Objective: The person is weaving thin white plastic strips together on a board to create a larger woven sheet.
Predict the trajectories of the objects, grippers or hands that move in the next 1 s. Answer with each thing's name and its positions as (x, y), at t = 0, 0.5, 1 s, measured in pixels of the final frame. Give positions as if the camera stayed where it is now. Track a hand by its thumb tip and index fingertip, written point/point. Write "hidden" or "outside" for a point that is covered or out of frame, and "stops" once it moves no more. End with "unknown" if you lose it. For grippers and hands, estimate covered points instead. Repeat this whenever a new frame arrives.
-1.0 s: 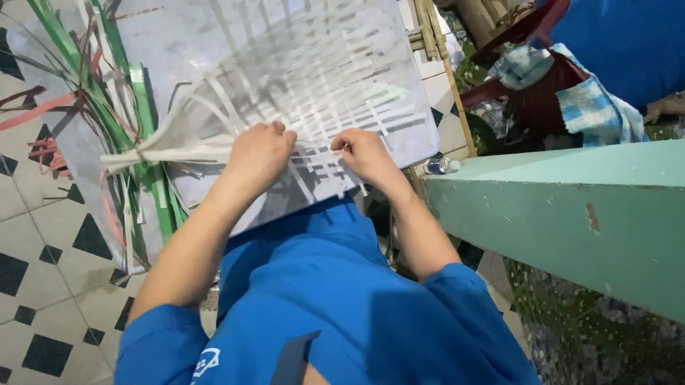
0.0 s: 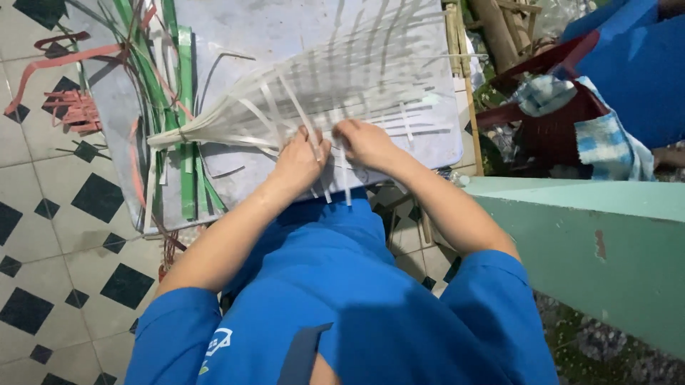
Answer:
left hand: (325, 146)/(319, 150) (321, 159)/(325, 155) (291, 157)/(296, 140)
right hand: (339, 149)/(340, 135) (330, 144)/(330, 140) (322, 149)/(324, 149)

